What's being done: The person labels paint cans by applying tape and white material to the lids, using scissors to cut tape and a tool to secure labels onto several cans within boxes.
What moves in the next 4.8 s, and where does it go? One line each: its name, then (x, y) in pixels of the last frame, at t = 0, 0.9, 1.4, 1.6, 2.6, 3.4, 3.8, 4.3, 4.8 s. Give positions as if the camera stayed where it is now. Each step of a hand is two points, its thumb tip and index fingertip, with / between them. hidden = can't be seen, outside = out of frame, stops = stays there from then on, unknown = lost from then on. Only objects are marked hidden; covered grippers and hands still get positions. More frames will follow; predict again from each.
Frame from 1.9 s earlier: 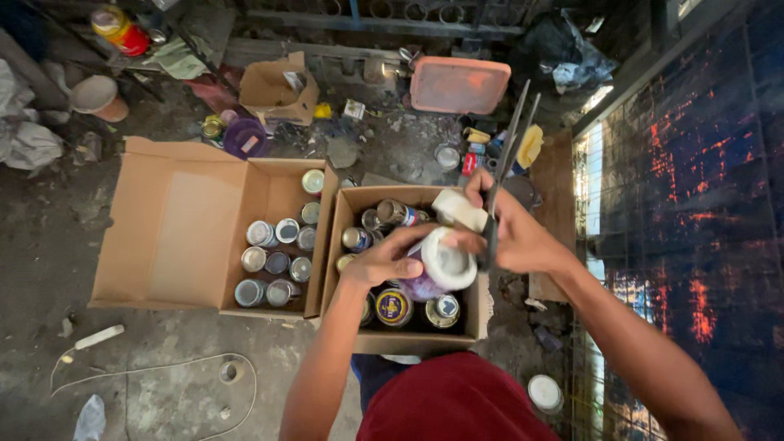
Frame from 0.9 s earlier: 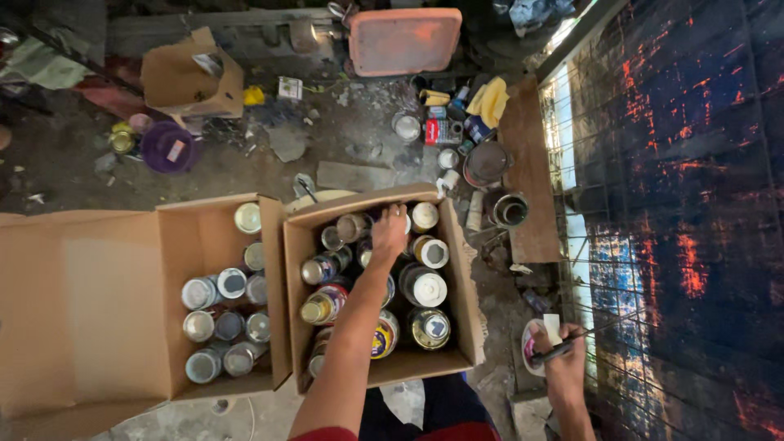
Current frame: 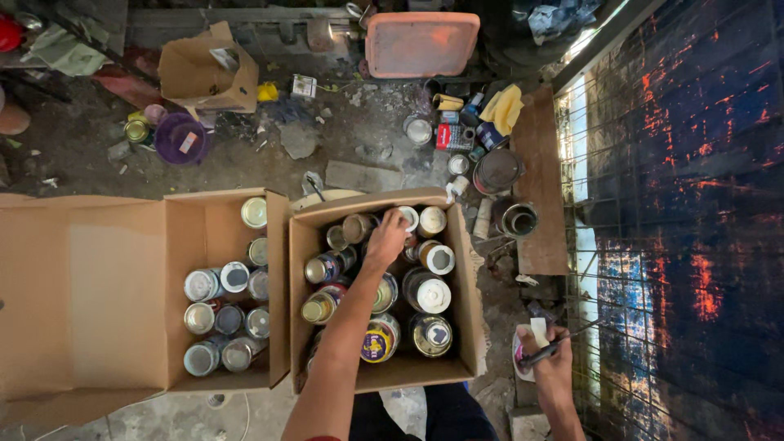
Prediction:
black-handled scissors: (557, 343) (543, 351) (544, 342) (542, 346) (542, 348) (553, 362) (555, 357) (554, 355) (537, 355)
masking tape roll: (527, 350) (517, 360) (513, 357) (514, 359) (513, 362) (528, 372) (529, 369) (531, 372) (514, 370)
left hand: (412, 235)/(409, 221) (403, 231)/(403, 214) (409, 233)/(413, 227) (410, 237)/(414, 226) (412, 244)/(395, 230) (401, 239)/(396, 235) (402, 241)/(396, 234) (343, 240)/(336, 229) (287, 259)/(280, 252)
right hand: (524, 331)/(547, 335) (510, 341)/(533, 343) (506, 337)/(528, 341) (504, 339)/(527, 342) (504, 345)/(523, 343) (519, 351)/(544, 355) (520, 348)/(543, 351) (520, 343)/(545, 344) (501, 343)/(527, 342)

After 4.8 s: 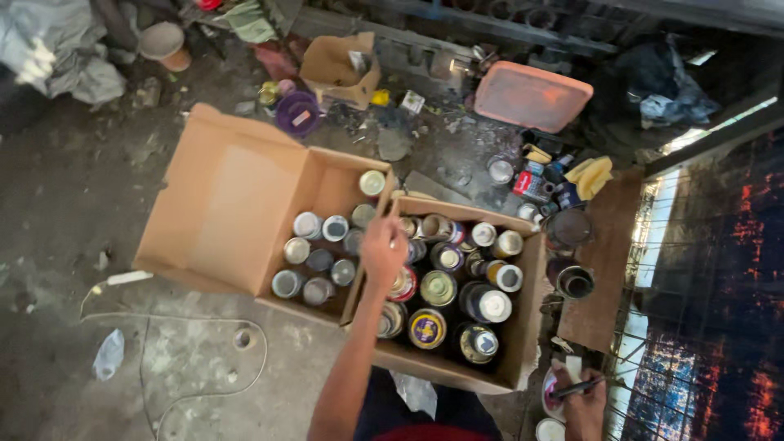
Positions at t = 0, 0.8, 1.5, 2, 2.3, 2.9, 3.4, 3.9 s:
black-handled scissors: (588, 385) (522, 354) (752, 237) outside outside (717, 226) outside (781, 264)
masking tape roll: (560, 391) (462, 345) (617, 225) (757, 219) (713, 253) (662, 251) (761, 342) (707, 295)
pink and blue can with gold lid: (372, 185) (346, 178) (520, 164) (604, 174) (570, 202) (527, 217) (509, 229) (493, 245)
left hand: (399, 222)/(395, 214) (362, 187)/(335, 164) (523, 164)/(519, 109) (650, 221)/(595, 73) (625, 264)/(545, 115) (583, 260)/(500, 137) (554, 246)/(500, 151) (508, 237)/(496, 172)
right hand: (555, 362)/(580, 371) (461, 360)/(487, 345) (606, 287)/(629, 223) (727, 297)/outside (697, 323)/(759, 257) (633, 318)/(722, 243) (688, 348)/(773, 276) (752, 329)/outside

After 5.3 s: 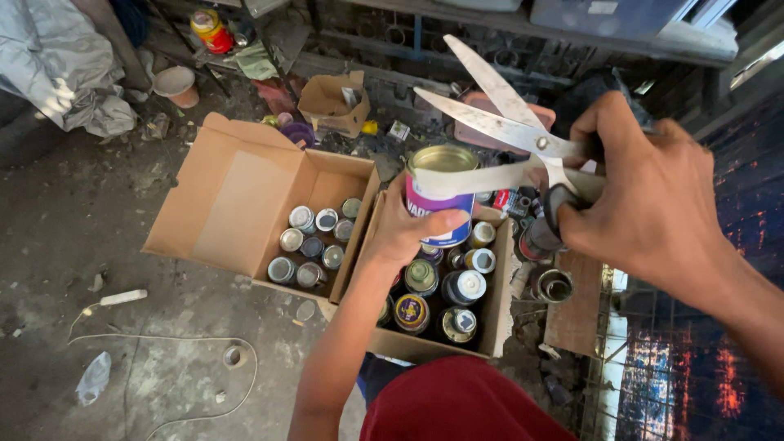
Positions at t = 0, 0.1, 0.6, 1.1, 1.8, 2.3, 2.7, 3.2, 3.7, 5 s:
black-handled scissors: (543, 143) (550, 150) (543, 143) (547, 156) (556, 164) (574, 175) (578, 170) stops
masking tape roll: (566, 179) (570, 186) (558, 180) (558, 173) (572, 182) (586, 183) (592, 170) (601, 170) (592, 171) (594, 171)
pink and blue can with gold lid: (441, 195) (442, 198) (457, 206) (458, 203) (454, 198) (453, 201) (456, 199) (464, 184) (466, 179) (458, 195)
left hand: (457, 220)/(458, 172) (456, 221)/(455, 171) (461, 234)/(463, 177) (483, 239)/(463, 163) (475, 217)/(461, 165) (475, 232)/(468, 178) (472, 238)/(464, 170) (488, 207)/(475, 163) (502, 201)/(472, 153) (471, 225)/(479, 180)
right hand: (573, 195)/(593, 138) (572, 199)/(597, 145) (559, 195)/(582, 141) (569, 204)/(588, 147) (578, 209)/(601, 155) (581, 217)/(607, 164) (592, 210)/(618, 159) (602, 214)/(622, 159) (591, 201)/(623, 156) (593, 213)/(618, 163)

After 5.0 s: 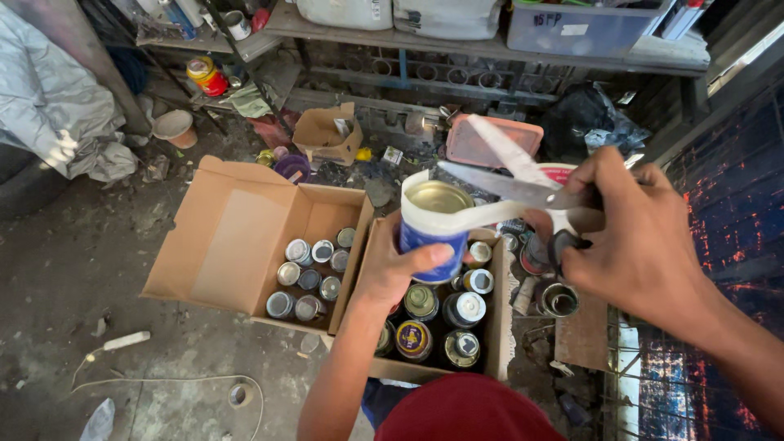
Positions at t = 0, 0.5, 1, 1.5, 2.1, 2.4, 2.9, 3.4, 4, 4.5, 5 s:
black-handled scissors: (551, 198) (569, 221) (605, 273) (586, 202) (558, 183) (575, 201) (566, 205) (548, 195) (543, 200) (558, 215) (565, 219)
masking tape roll: (561, 198) (572, 195) (593, 221) (581, 183) (566, 180) (548, 201) (555, 199) (553, 185) (555, 192) (551, 197) (556, 198)
pink and blue can with gold lid: (435, 229) (433, 220) (427, 207) (451, 224) (447, 232) (442, 235) (434, 230) (440, 235) stops
left hand: (448, 259)/(455, 213) (454, 246)/(443, 202) (456, 227)/(430, 193) (472, 260)/(461, 209) (464, 263)/(452, 209) (460, 270)/(450, 215) (456, 273)/(450, 220) (460, 285)/(446, 218) (465, 277)/(448, 214) (470, 280)/(452, 208) (466, 276)/(450, 197)
right hand: (565, 239)/(581, 191) (593, 261)/(601, 208) (616, 295)/(636, 243) (593, 240)/(618, 197) (566, 228)/(590, 185) (585, 249)/(590, 196) (571, 251)/(584, 200) (562, 242)/(578, 192) (561, 248)/(578, 191) (589, 260)/(591, 206) (587, 269)/(597, 212)

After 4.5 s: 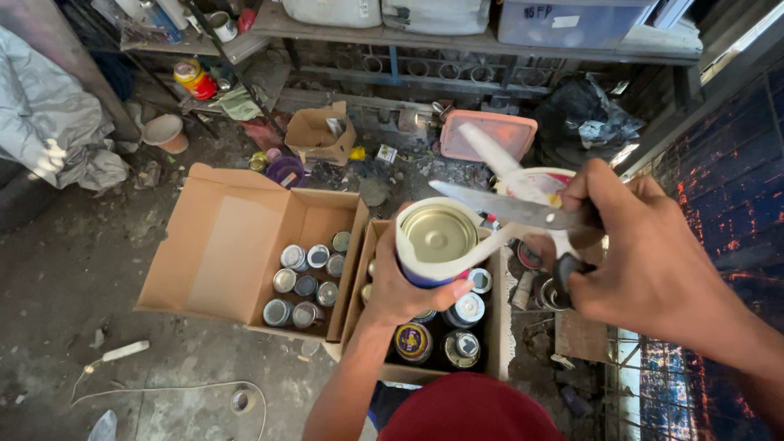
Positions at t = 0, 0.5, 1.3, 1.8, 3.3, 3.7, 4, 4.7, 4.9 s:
black-handled scissors: (550, 218) (558, 222) (547, 236) (543, 227) (557, 261) (543, 236) (526, 233) (517, 233) (557, 240)
masking tape roll: (543, 202) (548, 203) (541, 204) (546, 215) (475, 282) (495, 275) (484, 282) (471, 268) (481, 259)
pink and blue can with gold lid: (437, 244) (436, 244) (450, 249) (455, 238) (457, 207) (462, 199) (458, 199) (455, 188) (453, 181)
left hand: (463, 288)/(443, 214) (459, 284)/(441, 203) (471, 298)/(462, 220) (476, 280)/(453, 194) (484, 250)/(483, 130) (478, 248)/(509, 106) (475, 251)/(506, 107) (467, 237)/(495, 107) (470, 226)/(485, 94)
right hand: (582, 263)/(583, 208) (581, 272)/(589, 215) (573, 274)/(577, 220) (568, 270)/(577, 215) (577, 327)/(543, 238) (568, 296)/(544, 198) (564, 299)/(536, 219) (554, 279)/(539, 215) (585, 294)/(561, 216)

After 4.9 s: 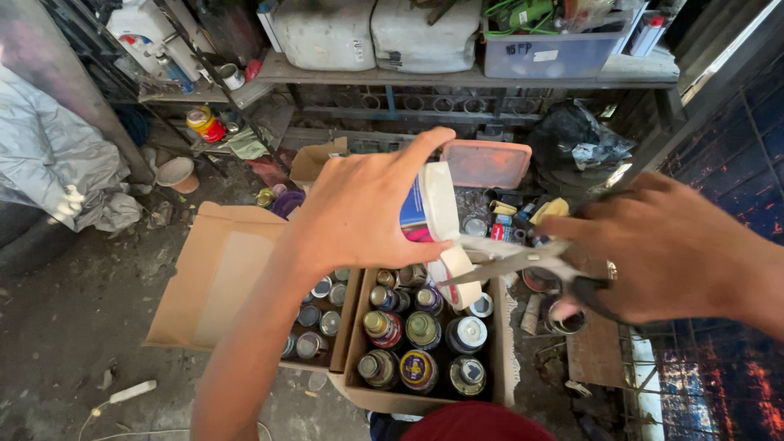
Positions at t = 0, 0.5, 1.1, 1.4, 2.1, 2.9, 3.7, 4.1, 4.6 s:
black-handled scissors: (534, 256) (515, 252) (526, 254) (514, 255) (584, 313) (514, 233) (512, 220) (521, 218) (518, 215)
masking tape roll: (454, 277) (475, 263) (485, 253) (486, 255) (545, 277) (468, 228) (472, 239) (485, 239) (486, 249)
pink and blue can with gold lid: (425, 206) (423, 207) (414, 217) (416, 227) (318, 214) (418, 243) (426, 260) (437, 269) (437, 277)
left hand: (445, 247)/(446, 129) (448, 245)/(438, 125) (449, 255)/(417, 148) (447, 265)/(415, 152) (365, 220)/(302, 142) (448, 269)/(423, 208) (462, 307)/(430, 219) (459, 312)/(444, 232) (445, 317)/(455, 243)
right hand: (563, 306)/(538, 234) (456, 266)/(497, 266) (474, 253)/(509, 264) (471, 263)/(511, 270) (545, 273)/(586, 285) (450, 259)/(496, 236) (460, 276)/(495, 239) (487, 269)/(506, 236) (481, 290)/(496, 240)

